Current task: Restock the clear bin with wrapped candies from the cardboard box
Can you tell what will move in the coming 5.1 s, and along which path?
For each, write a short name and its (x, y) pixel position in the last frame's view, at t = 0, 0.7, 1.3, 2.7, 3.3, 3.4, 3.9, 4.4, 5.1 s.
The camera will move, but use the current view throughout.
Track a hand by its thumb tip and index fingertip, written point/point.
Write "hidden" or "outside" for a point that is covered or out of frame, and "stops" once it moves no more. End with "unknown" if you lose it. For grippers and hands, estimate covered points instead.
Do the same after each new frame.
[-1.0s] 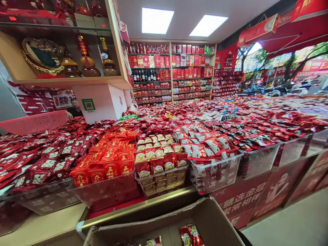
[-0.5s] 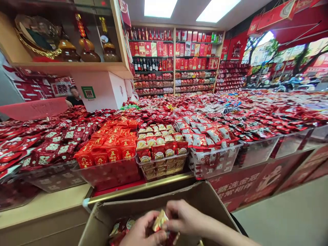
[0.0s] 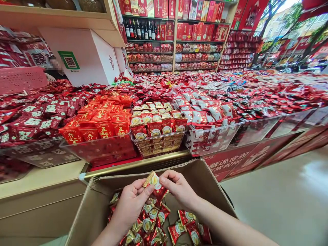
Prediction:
red and gold wrapped candy: (160, 194) (156, 202) (156, 203) (151, 182) (141, 176) (142, 177) (136, 110) hidden hidden
left hand: (157, 187)/(158, 180) (156, 189)/(154, 178) (157, 191)/(156, 179) (152, 185)/(150, 178) (142, 180)/(138, 168) (142, 182)/(139, 170) (140, 180)/(137, 170) (142, 184)/(142, 174) (145, 187)/(147, 177)
right hand: (161, 181)/(162, 185) (164, 180)/(163, 183) (161, 183)/(166, 186) (162, 121)/(162, 120) (151, 163)/(149, 153) (148, 174)/(147, 169) (146, 100)/(142, 102) (138, 119)/(136, 120) (137, 123)/(137, 123)

